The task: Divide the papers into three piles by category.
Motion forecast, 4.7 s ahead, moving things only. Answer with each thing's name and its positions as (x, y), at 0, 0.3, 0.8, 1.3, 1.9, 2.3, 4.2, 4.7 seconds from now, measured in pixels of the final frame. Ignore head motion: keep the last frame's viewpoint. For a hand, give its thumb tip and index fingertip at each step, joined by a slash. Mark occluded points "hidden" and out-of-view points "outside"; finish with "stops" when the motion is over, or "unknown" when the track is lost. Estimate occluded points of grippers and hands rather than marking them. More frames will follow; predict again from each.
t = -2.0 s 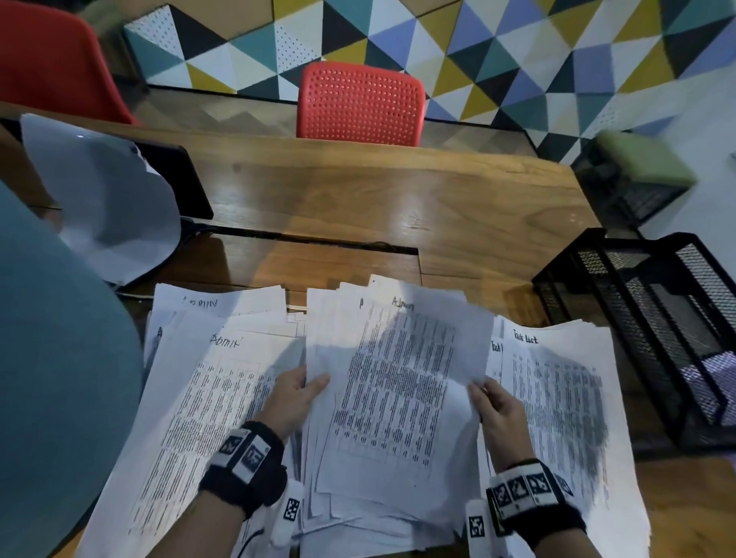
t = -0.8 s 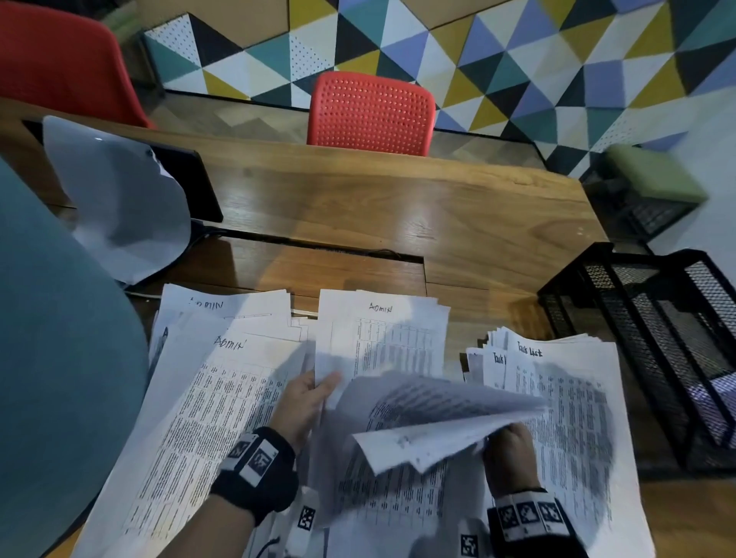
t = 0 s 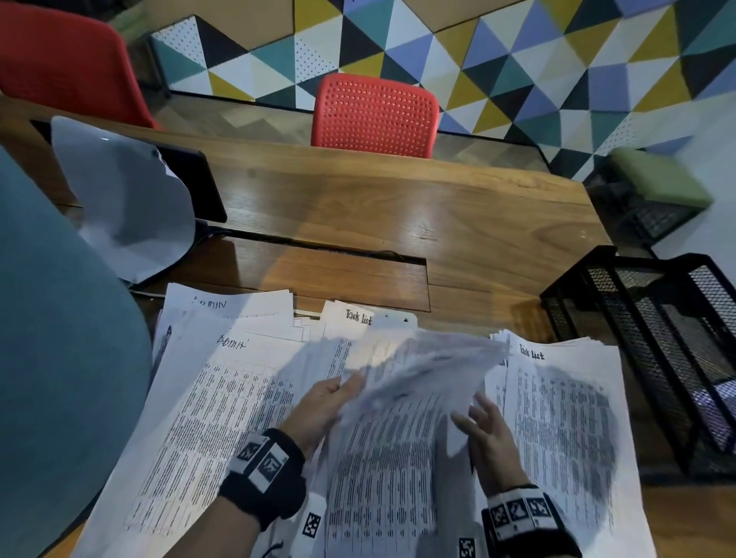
thin bunch of sheets labeled Admin: (397, 420) (403, 420) (267, 396) (230, 430) (207, 420) stops
thin bunch of sheets labeled Task list: (357, 322) (357, 322) (357, 322) (368, 414) (393, 427) (419, 439) hidden hidden
left hand: (362, 373)/(369, 387) (383, 375)/(367, 363) (213, 370)/(219, 330) (327, 400)/(322, 366) (355, 402)/(330, 377) (356, 376)/(340, 356) (347, 351)/(361, 358) (342, 354)/(354, 369)
right hand: (450, 413)/(461, 395) (472, 399)/(479, 394) (430, 408)/(448, 413) (403, 407)/(415, 406) (449, 409)/(460, 434) (481, 407)/(480, 421) unknown

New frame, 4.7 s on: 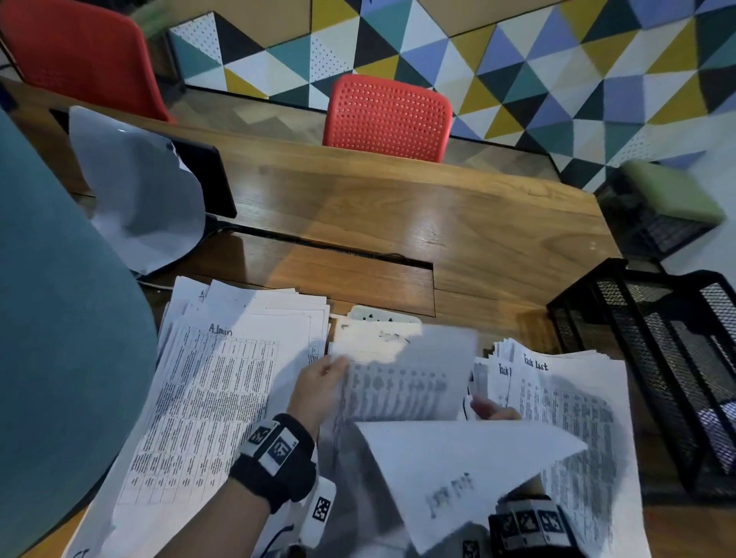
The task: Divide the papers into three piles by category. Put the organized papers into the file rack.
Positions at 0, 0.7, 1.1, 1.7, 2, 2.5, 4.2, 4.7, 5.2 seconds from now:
thin bunch of sheets labeled Task list: hidden (548, 450) (568, 449) stops
thin bunch of sheets labeled ADMIN in capitals: (397, 391) (399, 442) (399, 465) (399, 452) (406, 448) (420, 444) (415, 440) (414, 443) (414, 451)
left hand: (346, 355)/(357, 371) (368, 400)/(371, 379) (354, 400)/(372, 411) (355, 388)/(333, 395) (359, 399)/(350, 406) (361, 390)/(373, 398) (373, 381)/(355, 400) (368, 374)/(368, 376) (357, 376)/(361, 368)

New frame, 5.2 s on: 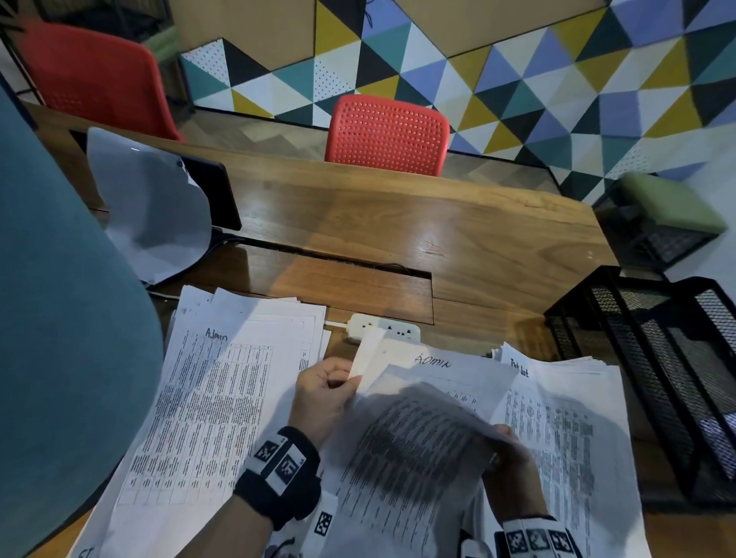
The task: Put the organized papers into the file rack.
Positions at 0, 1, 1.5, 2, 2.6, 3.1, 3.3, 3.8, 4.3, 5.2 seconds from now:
thick stack of papers labeled Admin: (207, 420) (207, 420) (207, 420) (233, 438) (272, 439) (393, 325) (433, 318) (418, 322) (437, 351) (390, 341)
thin bunch of sheets labeled ADMIN in capitals: (412, 454) (363, 374) (306, 426) (294, 431) hidden hidden hidden hidden hidden hidden
left hand: (355, 381)/(359, 372) (200, 456)/(178, 423) (208, 387)/(195, 363) (225, 359)/(180, 355) (252, 403)/(241, 385) (349, 338)/(330, 300) (366, 334)/(324, 284) (364, 334)/(359, 319) (306, 320)/(305, 302) (304, 297)/(300, 290)
right hand: (476, 448)/(481, 439) (415, 325)/(412, 316) (368, 393)/(365, 384) (368, 394)/(366, 385) (319, 415)/(336, 424) (438, 358)/(439, 348) (462, 368)/(472, 349) (447, 413)/(471, 391) (518, 385)/(520, 382) (475, 366)/(494, 342)

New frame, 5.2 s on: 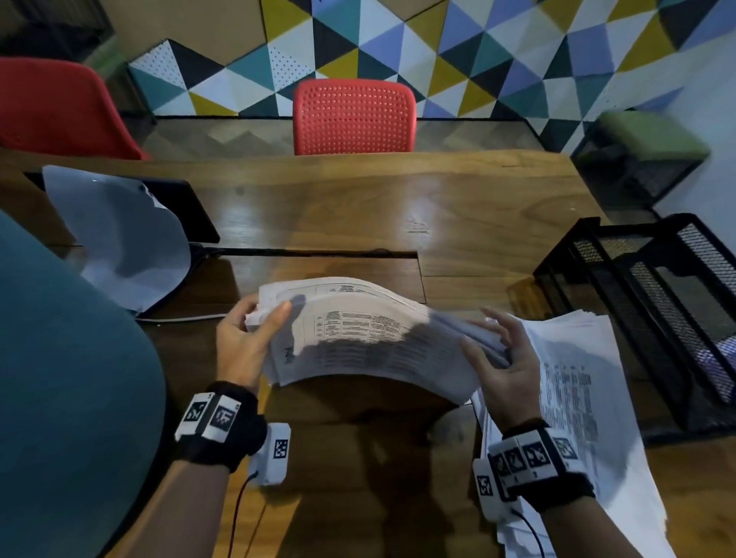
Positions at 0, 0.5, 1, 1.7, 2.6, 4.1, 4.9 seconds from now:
thick stack of papers labeled Admin: (374, 337) (375, 329) (378, 315) (388, 328) (388, 322) (385, 325) (396, 318)
left hand: (288, 305)/(283, 298) (273, 270)/(273, 280) (279, 278)/(273, 279) (311, 274)/(274, 254) (293, 312)/(286, 287) (397, 267)/(397, 274) (359, 330)/(351, 313)
right hand: (464, 343)/(479, 317) (476, 336)/(488, 323) (459, 348)/(462, 331) (448, 368)/(454, 349) (483, 344)/(486, 327) (430, 346)/(461, 274) (422, 333)/(430, 324)

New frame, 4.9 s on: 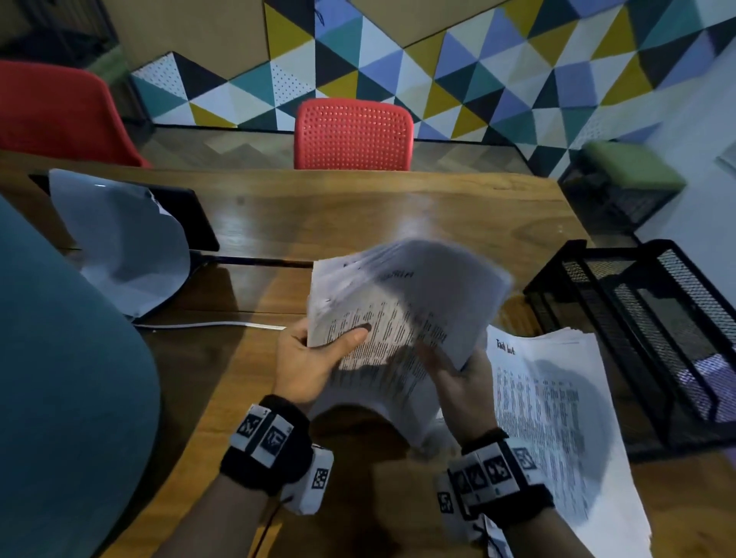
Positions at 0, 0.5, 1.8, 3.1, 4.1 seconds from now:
thick stack of papers labeled Admin: (397, 328) (388, 337) (378, 395) (405, 329) (393, 328)
left hand: (360, 338)/(353, 322) (370, 306)/(352, 279) (351, 356)/(351, 328) (353, 310)/(340, 311) (359, 341)/(347, 318)
right hand: (422, 343)/(429, 335) (448, 312)/(455, 293) (443, 329)/(434, 325) (488, 320)/(515, 255) (419, 353)/(426, 335)

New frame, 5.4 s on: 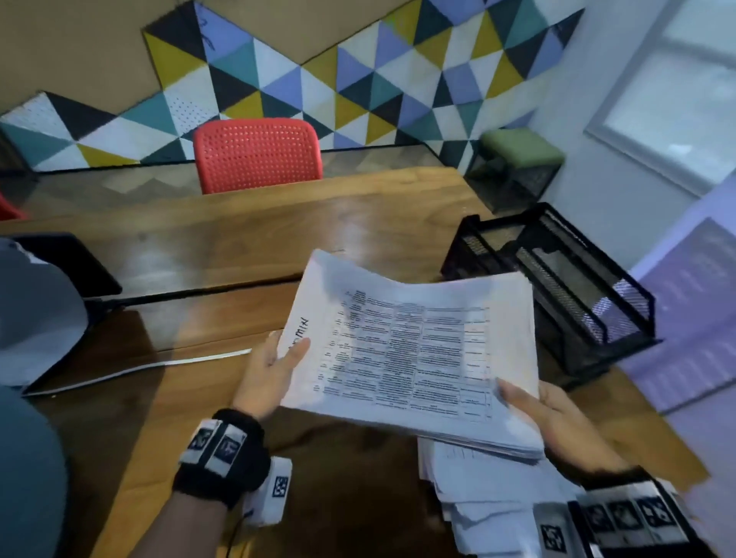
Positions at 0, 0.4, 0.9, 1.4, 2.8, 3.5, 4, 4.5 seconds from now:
thick stack of papers labeled Admin: (414, 354) (550, 264) (562, 286) (553, 282) stops
thick stack of papers labeled Task list: (489, 489) (489, 489) (489, 489) (527, 382) (185, 349) (178, 351) (216, 354) (239, 370)
left hand: (307, 344)/(313, 338) (375, 304)/(382, 322) (447, 384)/(410, 397) (454, 400)/(430, 397) (238, 332)/(223, 311) (210, 318)/(201, 298) (183, 345)/(209, 334) (229, 374)/(215, 354)
right hand: (497, 378)/(480, 380) (644, 326)/(620, 311) (598, 324)/(587, 337) (596, 390)/(597, 398) (358, 336)/(355, 321) (347, 385)/(356, 372) (392, 339)/(396, 319) (365, 382)/(371, 357)

